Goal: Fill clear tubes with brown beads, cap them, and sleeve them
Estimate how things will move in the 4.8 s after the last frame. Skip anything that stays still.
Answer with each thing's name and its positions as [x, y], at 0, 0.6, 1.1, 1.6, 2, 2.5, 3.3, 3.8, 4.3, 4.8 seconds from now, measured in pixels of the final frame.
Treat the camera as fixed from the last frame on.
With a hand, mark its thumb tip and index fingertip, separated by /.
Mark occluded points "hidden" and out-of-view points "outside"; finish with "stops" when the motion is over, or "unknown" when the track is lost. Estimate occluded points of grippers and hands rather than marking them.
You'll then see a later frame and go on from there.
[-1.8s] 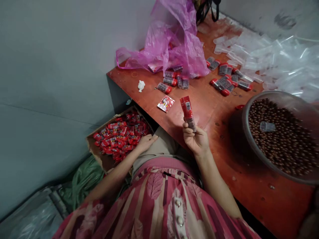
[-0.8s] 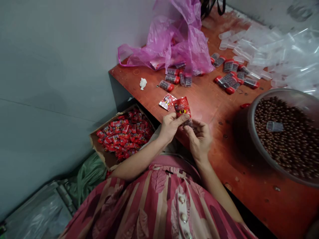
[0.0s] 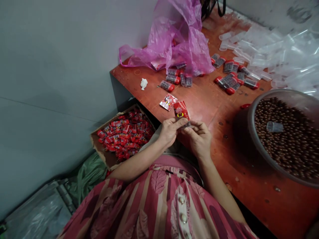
red-capped bead tube: [225, 85] [225, 85] [225, 85] [225, 85] [225, 85] [217, 85] [185, 118] [188, 116] stops
red printed sleeve: hidden [166, 101] [170, 99] [177, 106] [180, 115] [170, 108] [179, 104] [185, 102] [187, 101] [183, 102]
left hand: [189, 118]/[186, 120] [163, 116]/[162, 110] [169, 103]/[171, 100] [176, 107]/[176, 105] [181, 112]/[176, 118] [173, 103]/[170, 108] [181, 101]/[179, 106] [190, 108]/[188, 113] [192, 108]/[189, 115] [191, 110]/[191, 113]
right hand: [185, 128]/[190, 122] [180, 119]/[183, 118] [179, 112]/[181, 113] [180, 106]/[183, 100] [205, 86]/[204, 87] [210, 89]/[213, 92] [184, 124]/[184, 126] [186, 123]/[186, 125] stops

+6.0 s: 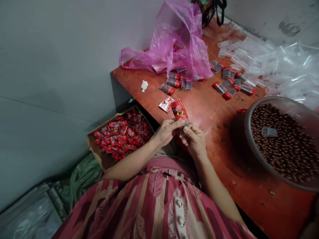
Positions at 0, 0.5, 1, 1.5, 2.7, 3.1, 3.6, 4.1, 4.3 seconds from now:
red-capped bead tube: [183, 121] [182, 122] [183, 124] [178, 125] hidden hidden hidden hidden hidden
red printed sleeve: [179, 111] [178, 113] [180, 113] [174, 115] hidden hidden hidden hidden hidden
red printed sleeve: hidden hidden hidden [167, 103] [169, 101] [176, 114] [176, 113] [176, 105] [177, 104]
left hand: [185, 121]/[190, 124] [183, 118]/[183, 127] [183, 120]/[186, 125] [178, 121]/[181, 126] [170, 105]/[172, 102] [179, 113]/[174, 120] [177, 118]/[173, 122] [176, 116]/[177, 116] [175, 116]/[177, 116]
right hand: [184, 127]/[185, 133] [182, 127]/[182, 132] [184, 127]/[183, 134] [182, 131]/[180, 127] [178, 109]/[179, 109] [177, 112]/[178, 106] [235, 78]/[251, 78] [234, 81]/[248, 84] [242, 67]/[252, 71]

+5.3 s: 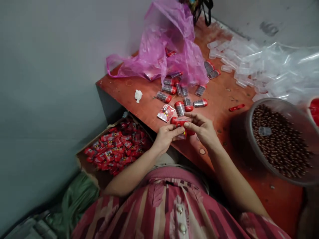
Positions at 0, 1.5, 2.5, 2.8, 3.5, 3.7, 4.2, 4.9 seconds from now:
red printed sleeve: [179, 132] [186, 130] [193, 130] [195, 133] [196, 133] [196, 131] [199, 131] [200, 135]
red-capped bead tube: [185, 123] [196, 141] [198, 141] [200, 141] [201, 141] [203, 141] [205, 141] [201, 139]
left hand: [186, 129]/[185, 126] [179, 125]/[180, 127] [187, 124]/[187, 128] [191, 125]/[190, 129] [191, 126]/[189, 128] [191, 125]/[190, 128] [194, 126]/[193, 129] [206, 136]/[202, 134]
right hand: [185, 124]/[185, 115] [201, 145]/[194, 142] [203, 144]/[196, 143] [204, 144]/[197, 141] [206, 145]/[199, 142] [208, 144]/[200, 142] [209, 143]/[202, 142] [205, 144]/[203, 139]

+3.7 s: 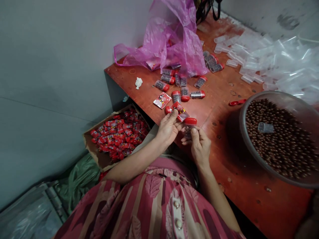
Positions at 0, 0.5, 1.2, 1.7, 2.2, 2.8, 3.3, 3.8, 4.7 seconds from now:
red printed sleeve: [181, 112] [183, 112] [183, 116] [184, 111] [186, 112] [185, 113] [184, 115] [181, 116] [176, 117]
red-capped bead tube: [190, 126] [192, 127] [189, 125] [188, 124] [187, 124] [186, 125] [184, 126] [183, 127] [178, 127]
left hand: [179, 109]/[178, 112] [181, 109]/[181, 113] [191, 118]/[190, 119] [192, 119]/[191, 117] [191, 119]/[189, 121] [191, 122]/[188, 125] [190, 124]/[191, 128] unknown
right hand: [193, 129]/[188, 128] [194, 128]/[190, 128] [191, 129]/[192, 126] [191, 129]/[191, 126] [191, 129]/[192, 128] [189, 129]/[191, 129] [187, 131]/[188, 131] [189, 129]/[188, 132] [182, 135]/[184, 132]

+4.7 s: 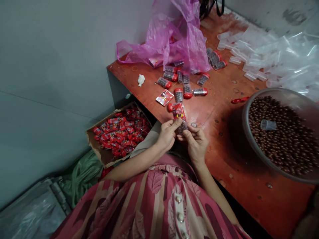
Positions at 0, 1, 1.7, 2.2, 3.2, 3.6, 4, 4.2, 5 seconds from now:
red printed sleeve: [164, 98] [164, 98] [166, 95] [173, 113] [178, 107] [180, 107] [181, 109] [183, 111] [184, 109]
red-capped bead tube: [172, 107] [172, 107] [184, 107] [188, 103] [186, 123] [188, 122] stops
left hand: [184, 119]/[184, 123] [135, 124]/[139, 126] [165, 99]/[166, 96] [174, 110]/[175, 105] [181, 106]/[178, 113] [181, 106]/[179, 110] [182, 105]/[180, 110] [183, 105]/[182, 110] [189, 113]/[188, 118]
right hand: [185, 131]/[187, 129] [169, 128]/[172, 128] [180, 107]/[180, 110] [177, 106]/[184, 105] [183, 127]/[185, 121] [185, 127]/[193, 119] [186, 128]/[195, 121] stops

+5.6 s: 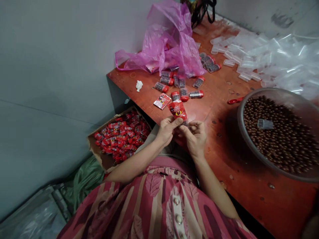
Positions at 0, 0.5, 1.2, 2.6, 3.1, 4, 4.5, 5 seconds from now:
red printed sleeve: [178, 111] [178, 111] [177, 111] [167, 117] [145, 124] hidden hidden hidden
red-capped bead tube: [182, 121] [181, 121] [180, 122] [172, 128] [150, 129] hidden hidden hidden
red printed sleeve: hidden hidden hidden [157, 103] [157, 103] [163, 97] [164, 122] [153, 113]
red-capped bead tube: [175, 97] [175, 97] [175, 97] [175, 97] [175, 97] [175, 97] [175, 97] [177, 103]
left hand: [183, 118]/[183, 120] [182, 119]/[182, 121] [180, 118]/[180, 122] [173, 123]/[176, 127] [146, 130]/[157, 129] [165, 104]/[167, 100] [169, 120]/[165, 127] [156, 106]/[156, 110]
right hand: [181, 126]/[190, 125] [182, 128]/[189, 125] [181, 131]/[186, 127] [173, 136]/[177, 131] [160, 137]/[168, 129] [173, 108]/[178, 102] [170, 109]/[171, 110] [175, 106]/[177, 107]

